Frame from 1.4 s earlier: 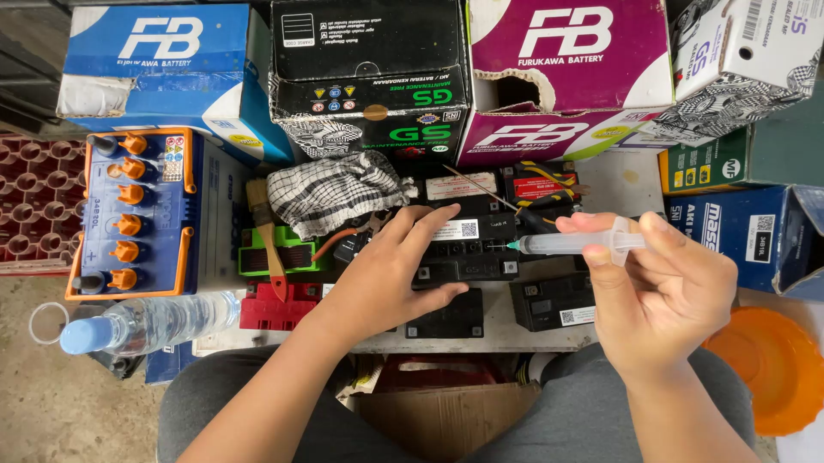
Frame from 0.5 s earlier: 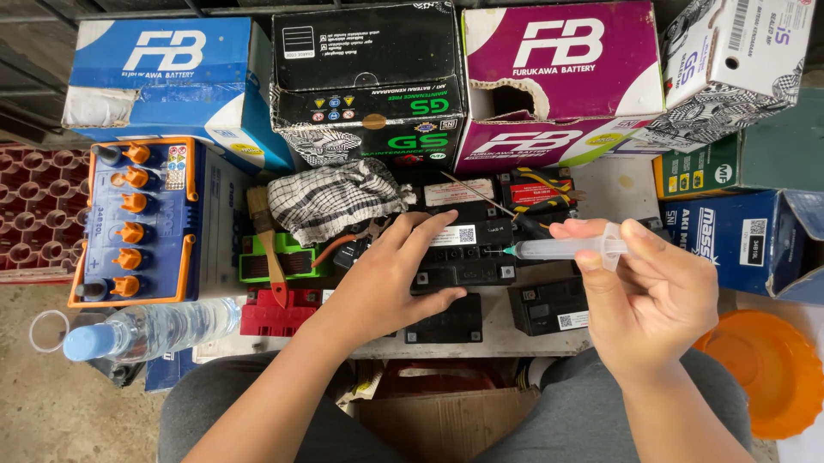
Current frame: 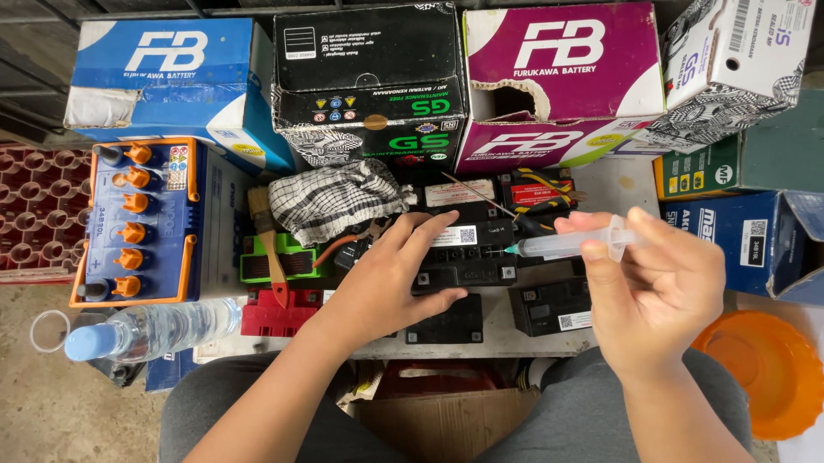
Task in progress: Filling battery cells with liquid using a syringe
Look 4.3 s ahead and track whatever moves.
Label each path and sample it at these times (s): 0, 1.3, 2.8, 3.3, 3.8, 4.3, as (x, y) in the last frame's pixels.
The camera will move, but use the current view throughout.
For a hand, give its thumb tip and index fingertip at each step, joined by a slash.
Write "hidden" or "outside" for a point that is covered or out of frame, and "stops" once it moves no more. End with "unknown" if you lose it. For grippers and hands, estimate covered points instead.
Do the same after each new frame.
clear plastic syringe with green needle hub: (570, 243) (650, 263) (799, 356) outside outside (777, 403)
left hand: (461, 294)/(453, 214) (465, 295)/(452, 217) (734, 403)/(744, 393) (823, 399)/outside (798, 436)/(802, 432) (731, 428)/(735, 418)
right hand: (596, 245)/(639, 226) (669, 266)/(779, 232) (740, 363)/(780, 363) (806, 372)/outside outside/(814, 389) (772, 398)/(760, 409)

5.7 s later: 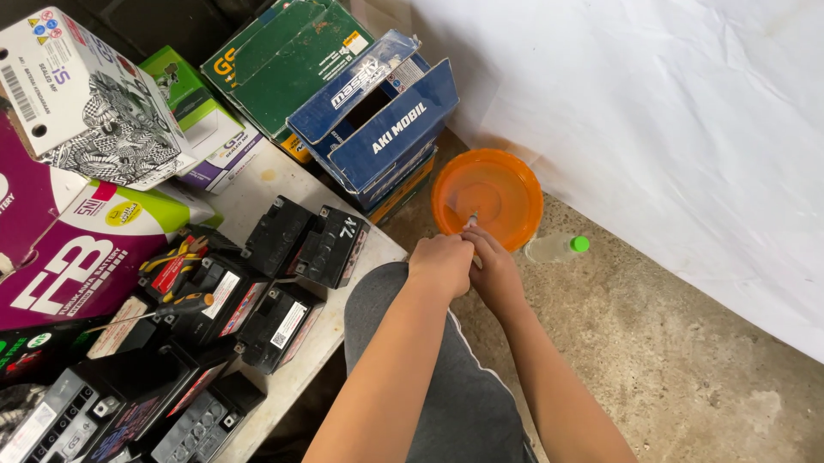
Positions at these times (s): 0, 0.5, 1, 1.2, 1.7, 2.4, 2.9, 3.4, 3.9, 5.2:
right hand: (462, 253)/(459, 235) (462, 250)/(463, 234) (463, 255)/(462, 242) (464, 253)/(462, 242) (469, 246)/(464, 236) (466, 241)/(462, 232) (467, 238)/(464, 230) (461, 241)/(455, 233) (462, 238)/(455, 230) (466, 236)/(462, 224)

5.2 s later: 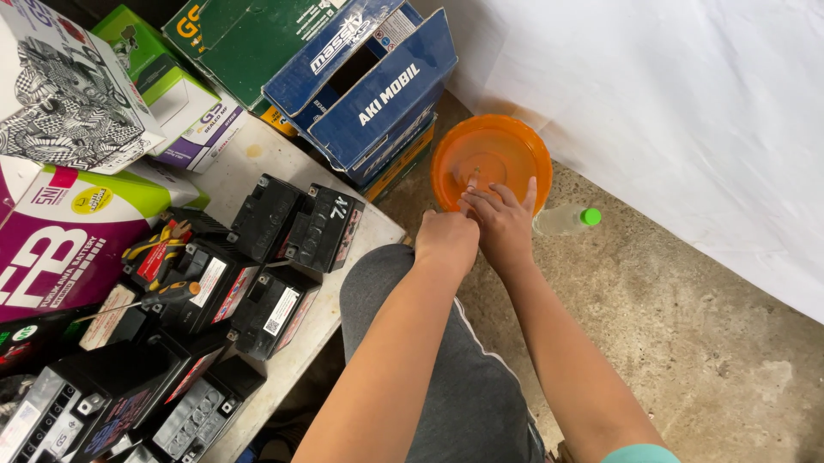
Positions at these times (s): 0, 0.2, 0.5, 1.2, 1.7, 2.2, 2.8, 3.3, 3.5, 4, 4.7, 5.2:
left hand: (453, 244)/(460, 250) (453, 244)/(460, 252) (452, 246)/(458, 256) (454, 250)/(458, 263) (452, 256)/(456, 262) stops

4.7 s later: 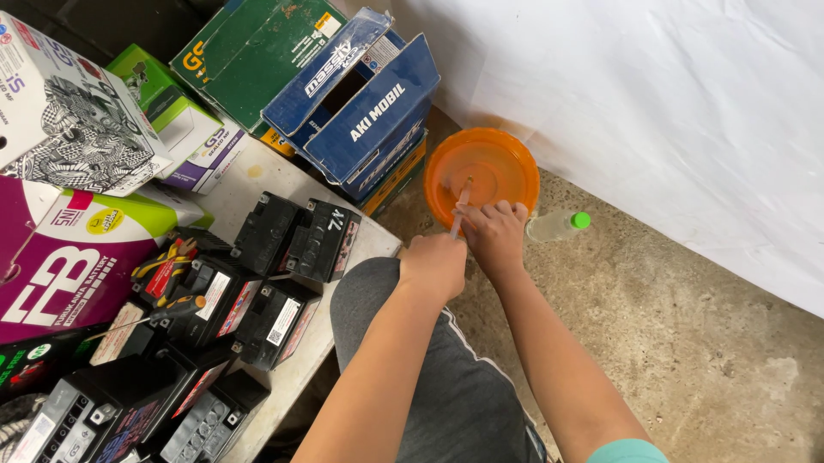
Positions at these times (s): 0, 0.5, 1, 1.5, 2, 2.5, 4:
clear plastic syringe with green needle hub: (461, 206) (462, 206) (469, 210) (433, 239) (269, 316) (108, 392) (44, 309)
left hand: (448, 268)/(448, 270) (450, 266)/(450, 272) (472, 288)/(490, 245) (359, 299)/(338, 256) (251, 352)/(233, 335) (145, 438)/(142, 400) outside
right hand: (465, 219)/(462, 210) (465, 216)/(465, 211) (488, 217)/(482, 192) (431, 249)/(430, 230) (269, 345)/(257, 276) (141, 407)/(63, 307) outside/(14, 181)

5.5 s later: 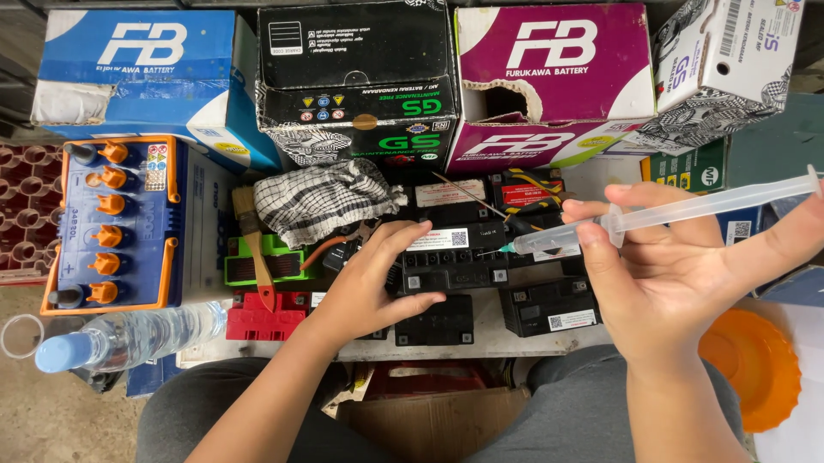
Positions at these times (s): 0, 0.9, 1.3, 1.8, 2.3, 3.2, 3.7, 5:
right hand: (597, 221)/(805, 201) (597, 230)/(805, 215) (600, 229)/(798, 212) (602, 228)/(796, 216) (604, 225)/(794, 218) (604, 225)/(795, 217) (603, 227)/(786, 223) (599, 227)/(788, 220)

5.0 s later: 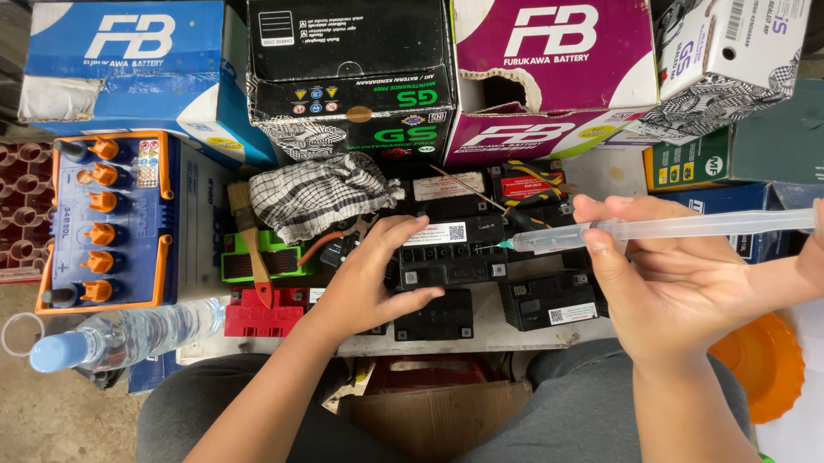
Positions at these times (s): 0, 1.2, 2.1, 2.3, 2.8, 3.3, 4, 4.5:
clear plastic syringe with green needle hub: (615, 231) (614, 233) (614, 234) (612, 234) (610, 233) (606, 238) (528, 238) (516, 239)
left hand: (437, 296)/(426, 220) (437, 296)/(426, 220) (438, 296)/(427, 220) (438, 296)/(427, 220) (438, 296)/(427, 219) (435, 295)/(399, 193) (431, 297)/(413, 215) (431, 297)/(413, 215)
right hand: (603, 219)/(802, 211) (605, 222)/(785, 213) (604, 225)/(773, 216) (604, 224)/(770, 218) (601, 225)/(768, 215) (613, 226)/(760, 237) (525, 227)/(659, 224) (512, 235)/(628, 226)

